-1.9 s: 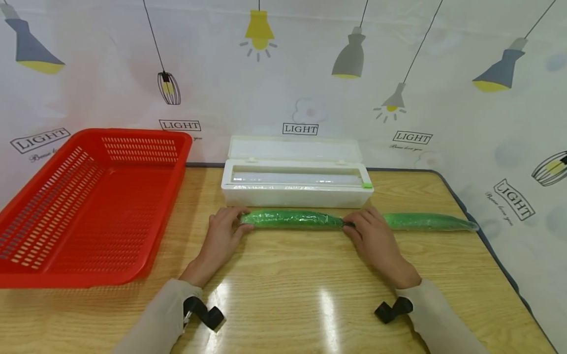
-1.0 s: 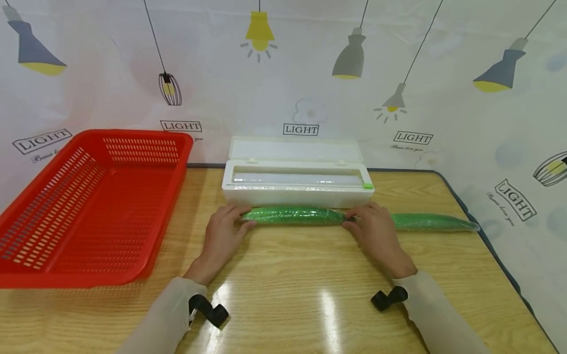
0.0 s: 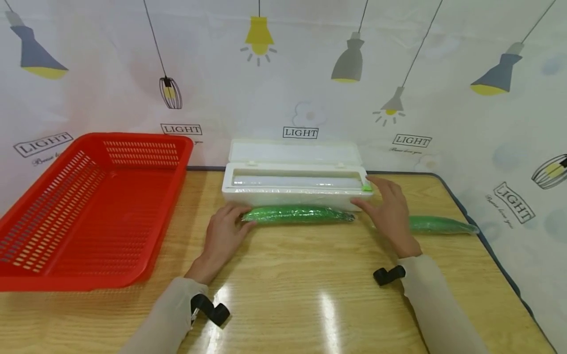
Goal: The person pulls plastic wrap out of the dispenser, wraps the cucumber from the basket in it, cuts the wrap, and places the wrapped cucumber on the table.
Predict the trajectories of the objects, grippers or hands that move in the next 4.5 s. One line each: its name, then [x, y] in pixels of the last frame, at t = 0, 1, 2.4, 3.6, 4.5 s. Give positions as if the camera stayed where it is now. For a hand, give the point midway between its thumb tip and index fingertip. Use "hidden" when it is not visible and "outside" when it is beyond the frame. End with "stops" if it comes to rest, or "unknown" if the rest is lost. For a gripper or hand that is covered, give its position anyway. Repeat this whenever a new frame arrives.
green cutter slider: [367, 188] [367, 188] [365, 189] [348, 189] [343, 188]
left hand: [256, 214] [342, 187] [362, 187] [347, 188] [342, 187]

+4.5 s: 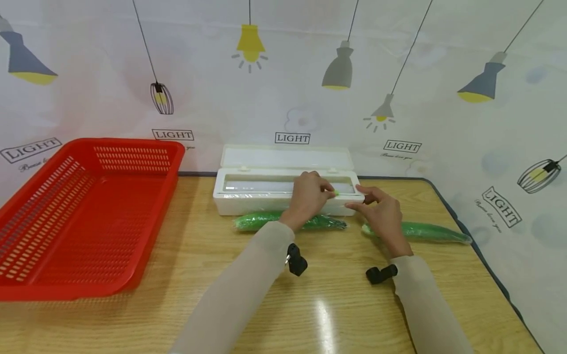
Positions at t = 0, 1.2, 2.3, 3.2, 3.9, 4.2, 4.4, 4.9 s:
green cutter slider: [335, 193] [327, 193] [306, 192] [299, 192] [295, 192] [292, 192] [292, 192] [285, 191]
left hand: [333, 192] [327, 192] [307, 191] [299, 191] [295, 191] [293, 191] [292, 191] [284, 191]

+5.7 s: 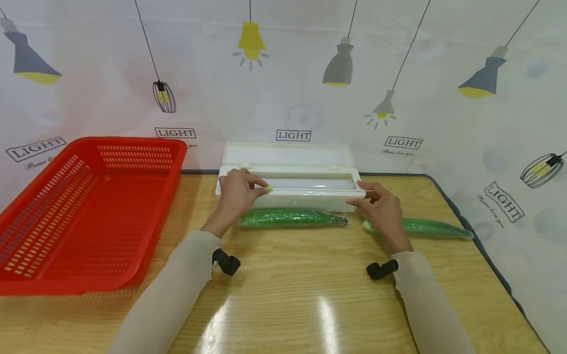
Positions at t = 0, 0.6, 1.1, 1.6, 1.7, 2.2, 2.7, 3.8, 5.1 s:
green cutter slider: [269, 188] [264, 188] [258, 188] [256, 188] [255, 188] [254, 188] [250, 187] [238, 187] [224, 188]
left hand: [271, 187] [265, 187] [260, 187] [257, 187] [257, 187] [255, 187] [250, 187] [238, 186] [225, 185]

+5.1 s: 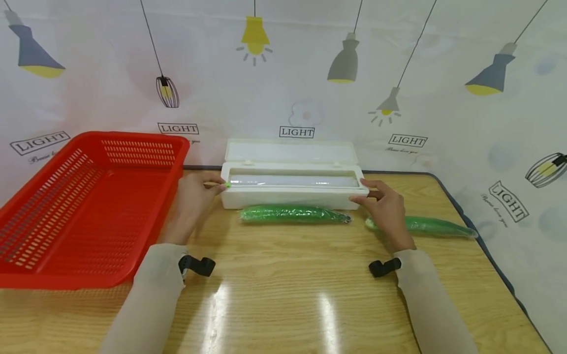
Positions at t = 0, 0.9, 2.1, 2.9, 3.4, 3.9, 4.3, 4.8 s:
cucumber in plastic wrap: [294, 212] [294, 212] [294, 214] [289, 220] [287, 259] [284, 274] [287, 271] [285, 266]
left hand: [228, 182] [240, 221] [257, 213] [250, 218] [241, 256] [236, 269] [227, 263] [222, 265]
right hand: [354, 188] [353, 188] [358, 195] [340, 223] [342, 253] [349, 254] [348, 266] [345, 266]

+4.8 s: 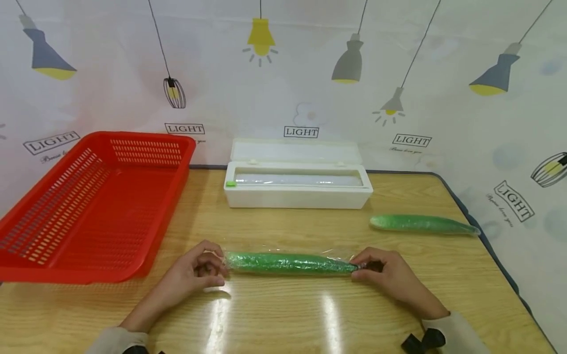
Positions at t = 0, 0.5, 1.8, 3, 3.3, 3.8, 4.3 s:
left hand: [227, 262] [237, 252] [238, 253] [240, 252] [242, 251] [243, 252] [253, 264]

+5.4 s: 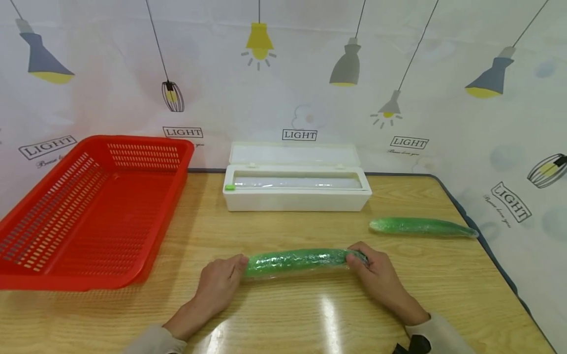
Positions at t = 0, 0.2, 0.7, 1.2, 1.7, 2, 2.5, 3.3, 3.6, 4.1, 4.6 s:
cucumber in plastic wrap: [300, 261] [299, 261] [299, 264] [297, 263] [300, 261] [298, 262] [299, 267] [300, 275] [297, 272] stops
left hand: [248, 263] [258, 262] [270, 268] [265, 260] [267, 263] [262, 261] [261, 263] [283, 276] [280, 273] [258, 268] [258, 262]
right hand: [346, 253] [350, 250] [340, 259] [350, 249] [347, 240] [352, 243] [354, 247] [345, 247] [342, 250] [342, 260] [342, 260]

